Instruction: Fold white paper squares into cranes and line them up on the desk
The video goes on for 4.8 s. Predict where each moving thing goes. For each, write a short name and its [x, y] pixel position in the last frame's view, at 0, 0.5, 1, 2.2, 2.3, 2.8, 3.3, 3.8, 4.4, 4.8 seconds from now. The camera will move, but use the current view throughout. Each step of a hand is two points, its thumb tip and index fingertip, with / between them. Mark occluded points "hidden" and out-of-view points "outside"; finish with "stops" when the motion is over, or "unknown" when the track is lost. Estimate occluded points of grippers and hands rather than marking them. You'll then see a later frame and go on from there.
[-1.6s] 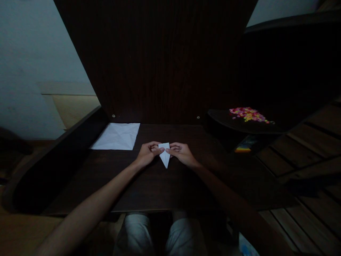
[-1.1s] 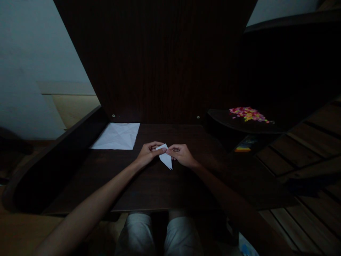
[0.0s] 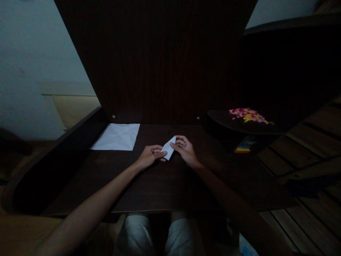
folded white paper crane: [169, 149] [167, 145] [167, 146] [165, 144] [165, 143] stops
left hand: [168, 154]/[168, 152] [165, 146]/[165, 149] [166, 150]/[163, 150] [162, 144]/[162, 148] [163, 146]/[164, 148] [166, 150]/[163, 153] [167, 150]/[164, 153] [165, 148]/[161, 147] [166, 149]/[167, 146] [165, 149]/[166, 151]
right hand: [171, 145]/[174, 138] [169, 148]/[170, 151] [170, 146]/[170, 150] [167, 150]/[168, 153] [168, 148]/[169, 153] [169, 148]/[170, 153] [170, 146]/[172, 150] [168, 148]/[168, 150] stops

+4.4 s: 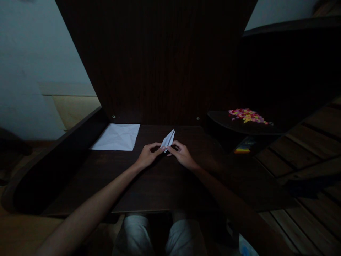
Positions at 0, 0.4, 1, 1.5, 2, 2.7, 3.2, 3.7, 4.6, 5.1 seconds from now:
folded white paper crane: [168, 141] [167, 142] [166, 145] [163, 150] [163, 149] [163, 144] [163, 146] [165, 151] [166, 158] [163, 145]
left hand: [166, 149]/[167, 146] [165, 149]/[166, 151] [164, 151]/[166, 147] [160, 151]/[164, 151] [158, 150]/[161, 151] [161, 150]/[162, 148] [164, 151]/[163, 146] [165, 153]/[167, 142] [168, 160]/[167, 157] [163, 149]/[162, 138]
right hand: [168, 148]/[167, 148] [167, 150]/[167, 148] [168, 151]/[169, 142] [167, 151]/[163, 146] [168, 150]/[163, 142] [166, 148]/[167, 149] [165, 148]/[167, 151] [165, 148]/[166, 150] [167, 144]/[170, 151] [165, 149]/[165, 137]

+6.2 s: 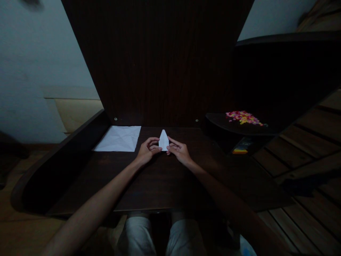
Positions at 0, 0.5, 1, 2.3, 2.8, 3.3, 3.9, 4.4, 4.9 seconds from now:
folded white paper crane: [164, 142] [164, 142] [163, 143] [164, 145] [163, 147] [163, 149] [162, 147] [165, 146] [165, 147]
left hand: [163, 150]/[159, 141] [163, 150]/[158, 145] [163, 151]/[159, 146] [159, 147]/[161, 148] [165, 151]/[155, 146] [164, 152]/[154, 146] [163, 149]/[155, 147] [164, 149]/[164, 147] [160, 144]/[165, 147]
right hand: [167, 148]/[167, 137] [168, 149]/[167, 138] [167, 149]/[167, 143] [168, 148]/[167, 146] [167, 149]/[170, 144] [166, 150]/[171, 145] [166, 150]/[168, 148] [166, 148]/[167, 147] [168, 147]/[173, 138]

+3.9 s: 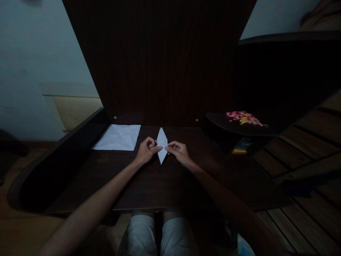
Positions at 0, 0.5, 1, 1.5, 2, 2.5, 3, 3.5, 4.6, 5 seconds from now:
left hand: [163, 148]/[154, 146] [163, 148]/[163, 146] [160, 143]/[165, 146] [163, 148]/[159, 139] [163, 147]/[159, 144] [161, 147]/[162, 145] [163, 148]/[163, 146] [164, 149]/[157, 138] [164, 150]/[157, 140] [165, 151]/[161, 143]
right hand: [166, 149]/[167, 148] [166, 147]/[166, 146] [167, 146]/[173, 138] [165, 149]/[167, 137] [166, 149]/[166, 140] [168, 147]/[167, 146] [172, 147]/[170, 148] [168, 145]/[172, 142] [165, 150]/[172, 147] [165, 150]/[173, 148]

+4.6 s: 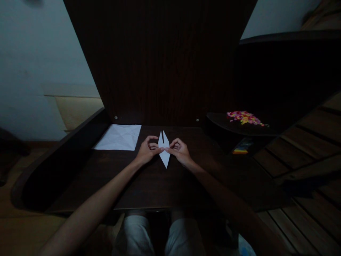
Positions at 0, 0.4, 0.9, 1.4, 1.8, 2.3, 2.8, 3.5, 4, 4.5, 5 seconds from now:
folded white paper crane: [164, 149] [164, 149] [164, 148] [164, 148] [164, 153] [163, 156] [163, 149] [164, 147] [164, 147] [163, 145] [165, 152]
left hand: [165, 149]/[158, 139] [165, 150]/[161, 143] [165, 150]/[162, 143] [166, 151]/[166, 146] [167, 154]/[169, 150] [165, 157]/[169, 153] [165, 150]/[164, 146] [162, 143]/[163, 145] [165, 150]/[157, 147] [166, 147]/[163, 144] [167, 155]/[169, 150]
right hand: [166, 150]/[173, 146] [166, 150]/[173, 148] [166, 148]/[168, 145] [166, 148]/[168, 149] [170, 145]/[168, 145] [170, 147]/[168, 145] [169, 144]/[170, 145] [168, 145]/[167, 147] [166, 147]/[167, 149] [167, 148]/[167, 148] [172, 143]/[170, 146]

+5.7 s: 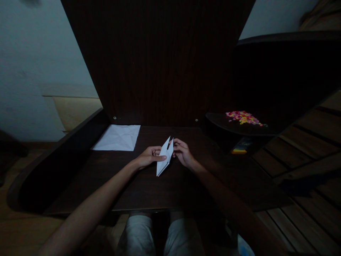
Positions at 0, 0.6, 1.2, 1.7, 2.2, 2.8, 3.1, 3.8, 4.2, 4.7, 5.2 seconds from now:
folded white paper crane: [165, 156] [164, 156] [163, 152] [162, 151] [163, 150] [162, 150] [163, 150] [162, 147] [162, 146] [161, 148] [162, 151]
left hand: [167, 159]/[168, 154] [166, 159]/[167, 154] [166, 154]/[165, 150] [166, 153]/[163, 148] [166, 153]/[164, 148] [166, 152]/[163, 148] [166, 152]/[163, 148] [164, 149]/[162, 147] [164, 149]/[161, 146] [162, 146]/[162, 144] [163, 148]/[164, 145]
right hand: [173, 149]/[171, 144] [171, 150]/[172, 146] [173, 144]/[172, 144] [172, 143]/[174, 141] [170, 142]/[170, 145] [170, 143]/[171, 145] [170, 143]/[171, 145] [173, 141]/[172, 144] [169, 146]/[171, 147] [172, 143]/[167, 142] [171, 142]/[166, 145]

